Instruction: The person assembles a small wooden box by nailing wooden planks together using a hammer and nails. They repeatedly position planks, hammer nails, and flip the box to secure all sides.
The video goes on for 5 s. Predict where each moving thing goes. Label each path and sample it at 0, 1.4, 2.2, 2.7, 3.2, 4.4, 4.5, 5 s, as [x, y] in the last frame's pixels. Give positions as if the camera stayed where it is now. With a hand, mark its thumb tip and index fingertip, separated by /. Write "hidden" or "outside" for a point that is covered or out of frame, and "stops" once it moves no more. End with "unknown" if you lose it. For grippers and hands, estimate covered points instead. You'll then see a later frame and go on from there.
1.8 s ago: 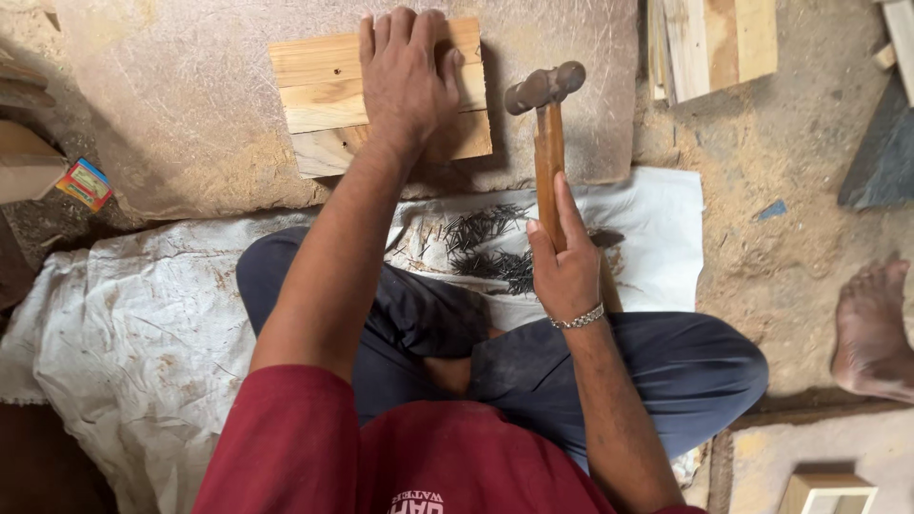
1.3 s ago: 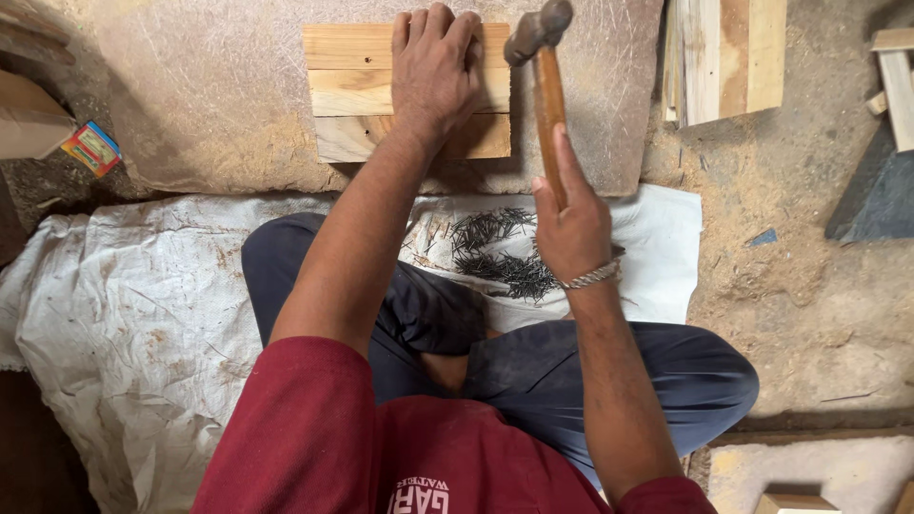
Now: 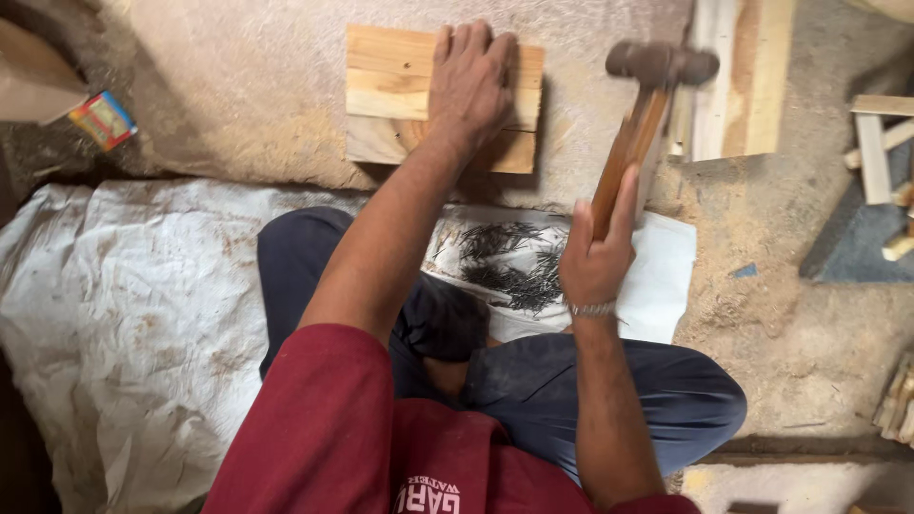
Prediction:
ball-peen hammer with wooden handle: [638, 126] [578, 203] [572, 202] [576, 205] [586, 192] [800, 174] [680, 160] [871, 338]
left hand: [507, 54]/[507, 45] [496, 263]/[495, 257] [501, 102]/[504, 103] [511, 107]/[511, 108] [519, 117]/[522, 95] [503, 104]/[506, 44] [503, 102]/[506, 46] [510, 85]/[502, 41]
right hand: [583, 205]/[632, 169] [552, 233]/[583, 210] [545, 234]/[578, 211] [551, 235]/[581, 212] [557, 246]/[593, 212] [668, 234]/[747, 205] [605, 221]/[656, 187] [741, 282]/[855, 285]

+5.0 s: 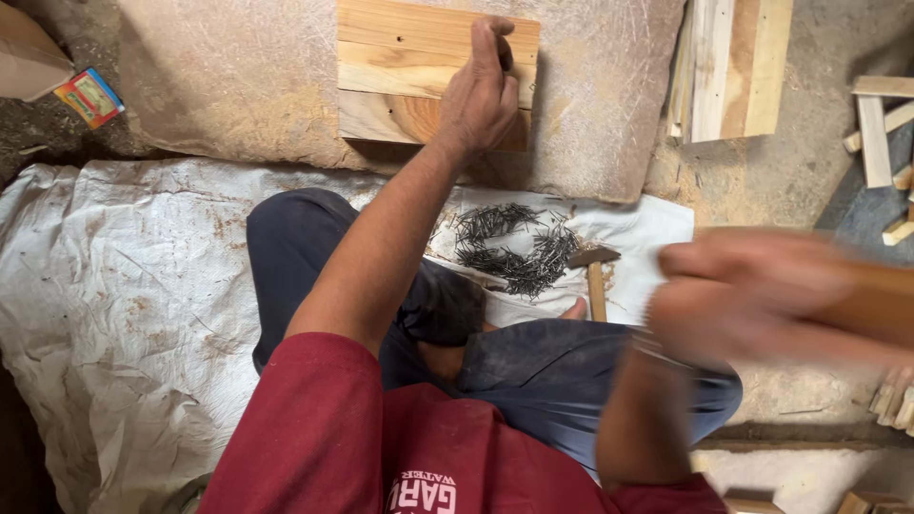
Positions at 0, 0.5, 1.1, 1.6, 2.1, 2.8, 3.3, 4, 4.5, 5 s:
ball-peen hammer with wooden handle: [878, 307] [600, 172] [553, 197] [554, 194] [555, 195] [552, 190] [560, 193] [561, 202] [562, 203] [569, 195]
left hand: [507, 61]/[498, 12] [509, 63]/[496, 11] [479, 270]/[478, 258] [481, 260]/[479, 254] [476, 249]/[483, 233] [481, 252]/[484, 244] [484, 253]/[490, 245] [504, 117]/[508, 118] [486, 112]/[489, 114] [507, 123]/[511, 120]
right hand: [743, 253]/[862, 253] [558, 239]/[610, 204] [527, 233]/[558, 203] [526, 232]/[558, 201] [528, 231]/[560, 201] [526, 226]/[556, 198] [532, 229]/[561, 200] [534, 238]/[564, 207] [538, 240]/[564, 209] [537, 244]/[573, 209]

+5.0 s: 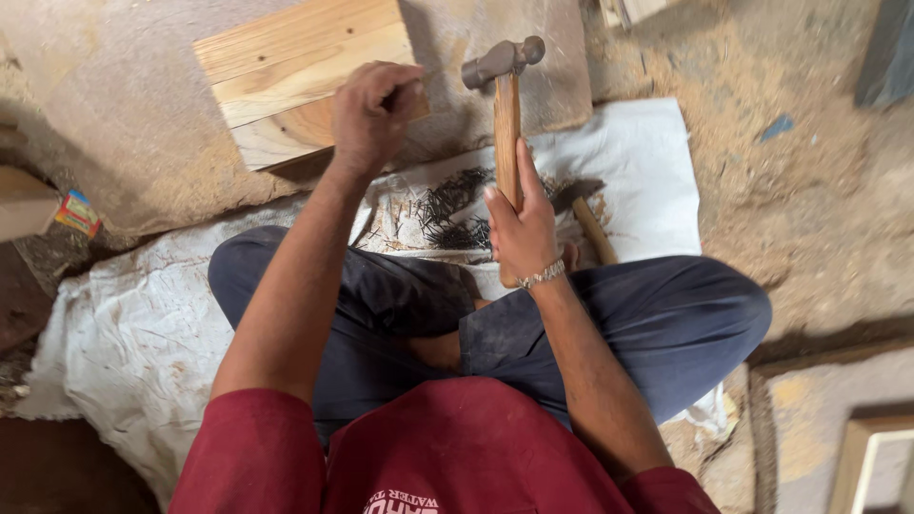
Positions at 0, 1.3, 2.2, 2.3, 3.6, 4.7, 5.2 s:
ball-peen hammer with wooden handle: [507, 128] [575, 9] [494, 96] [510, 101] [519, 145] stops
small wooden plank box: [311, 74] [311, 74] [311, 74] [311, 74] [337, 72] [342, 112] [331, 119]
left hand: [415, 79]/[418, 75] [399, 63]/[375, 11] [388, 44]/outside [396, 37]/outside [253, 56]/[237, 67] [260, 139]/[236, 150] [393, 47]/[387, 42]
right hand: [489, 193]/[522, 142] [506, 163]/[553, 107] [485, 191]/[510, 135] [491, 188]/[527, 131] [415, 143]/[432, 123] [413, 139]/[448, 70] [419, 180]/[431, 125]

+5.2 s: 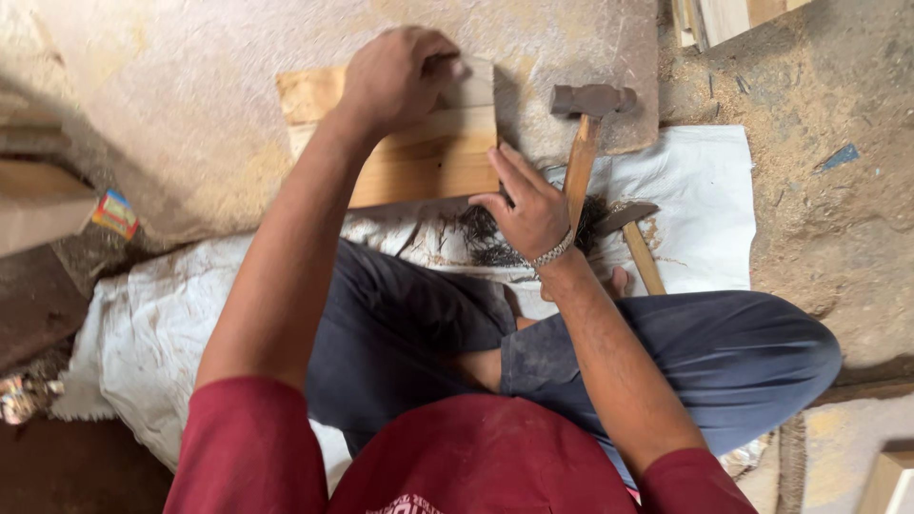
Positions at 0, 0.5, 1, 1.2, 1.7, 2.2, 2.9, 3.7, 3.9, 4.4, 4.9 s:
left hand: [460, 63]/[453, 55] [454, 72]/[445, 67] [460, 63]/[451, 61] [469, 59]/[459, 61] [475, 61]/[461, 61] [492, 222]/[502, 208] [509, 266]/[518, 262] [496, 262]/[511, 260] [497, 267]/[511, 256] [461, 151]/[467, 143] [437, 50]/[443, 45]
right hand: [472, 199]/[493, 146] [471, 198]/[484, 155] [482, 197]/[493, 155] [484, 194]/[501, 149] [480, 78]/[483, 53] [487, 72]/[503, 53] [472, 63]/[504, 80] [476, 66]/[489, 47] [473, 69]/[473, 48] [468, 72]/[470, 49] [471, 73]/[495, 55]

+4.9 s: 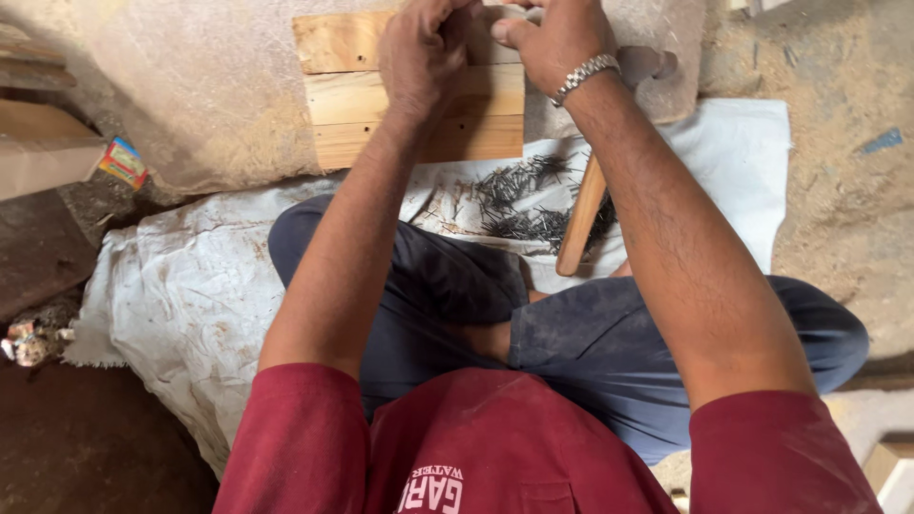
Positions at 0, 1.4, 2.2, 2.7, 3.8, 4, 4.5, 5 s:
ball-peen hammer with wooden handle: [597, 168] [585, 87] [537, 47] [541, 21] [612, 118] [610, 101] [596, 122] [564, 105]
small wooden plank box: [411, 87] [411, 87] [411, 87] [417, 75] [423, 71] [423, 71] [423, 71] [415, 74]
left hand: [465, 0]/outside [484, 9]/outside [488, 5]/outside outside [535, 124]/[520, 83] [542, 215]/[538, 203] [549, 218]/[549, 209] [532, 209]/[536, 198]
right hand: [499, 30]/[525, 10] [576, 185]/[626, 121] [542, 155]/[571, 79] [560, 139]/[583, 72] [587, 161]/[622, 111] [581, 147]/[624, 104] [591, 140]/[635, 99] [387, 9]/outside

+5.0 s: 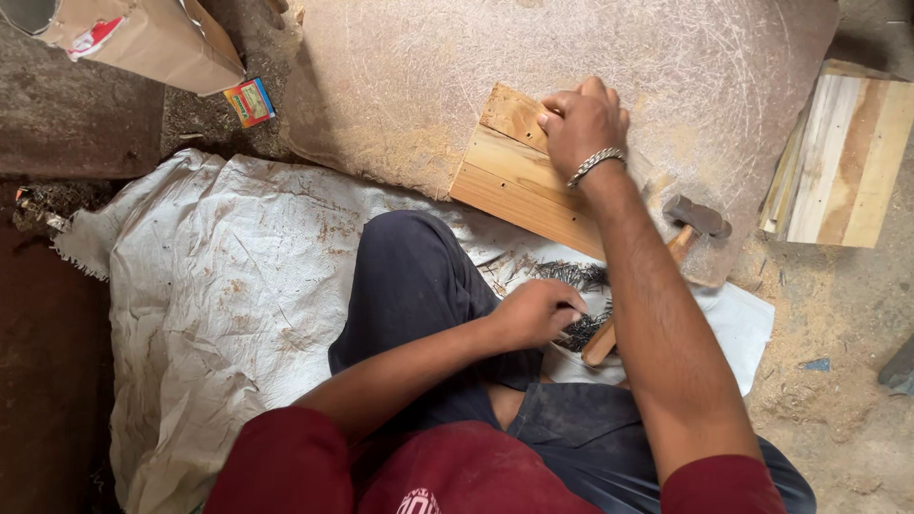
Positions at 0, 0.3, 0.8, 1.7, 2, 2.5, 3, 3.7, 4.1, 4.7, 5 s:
ball-peen hammer with wooden handle: [677, 251] [677, 251] [677, 251] [644, 201] [579, 149] [585, 146] [575, 143] [647, 139] [670, 278] stops
small wooden plank box: [540, 171] [540, 171] [558, 174] stops
left hand: [574, 314]/[579, 306] [523, 204]/[528, 199] [528, 103]/[536, 90] [529, 103]/[528, 56] [536, 103]/[509, 30] [537, 102]/[508, 27] [512, 96]/[501, 35] [515, 82]/[500, 36] [566, 208]/[575, 176] [547, 320]/[555, 309] [546, 324]/[545, 320]
right hand: [541, 118]/[545, 109] [540, 120]/[546, 118] [636, 232]/[668, 212] [610, 278]/[656, 240] [571, 231]/[600, 179] [571, 231]/[599, 178] [578, 225]/[607, 173] [608, 237]/[652, 194] [623, 323]/[670, 296] [627, 311]/[651, 284] [627, 311]/[651, 283]

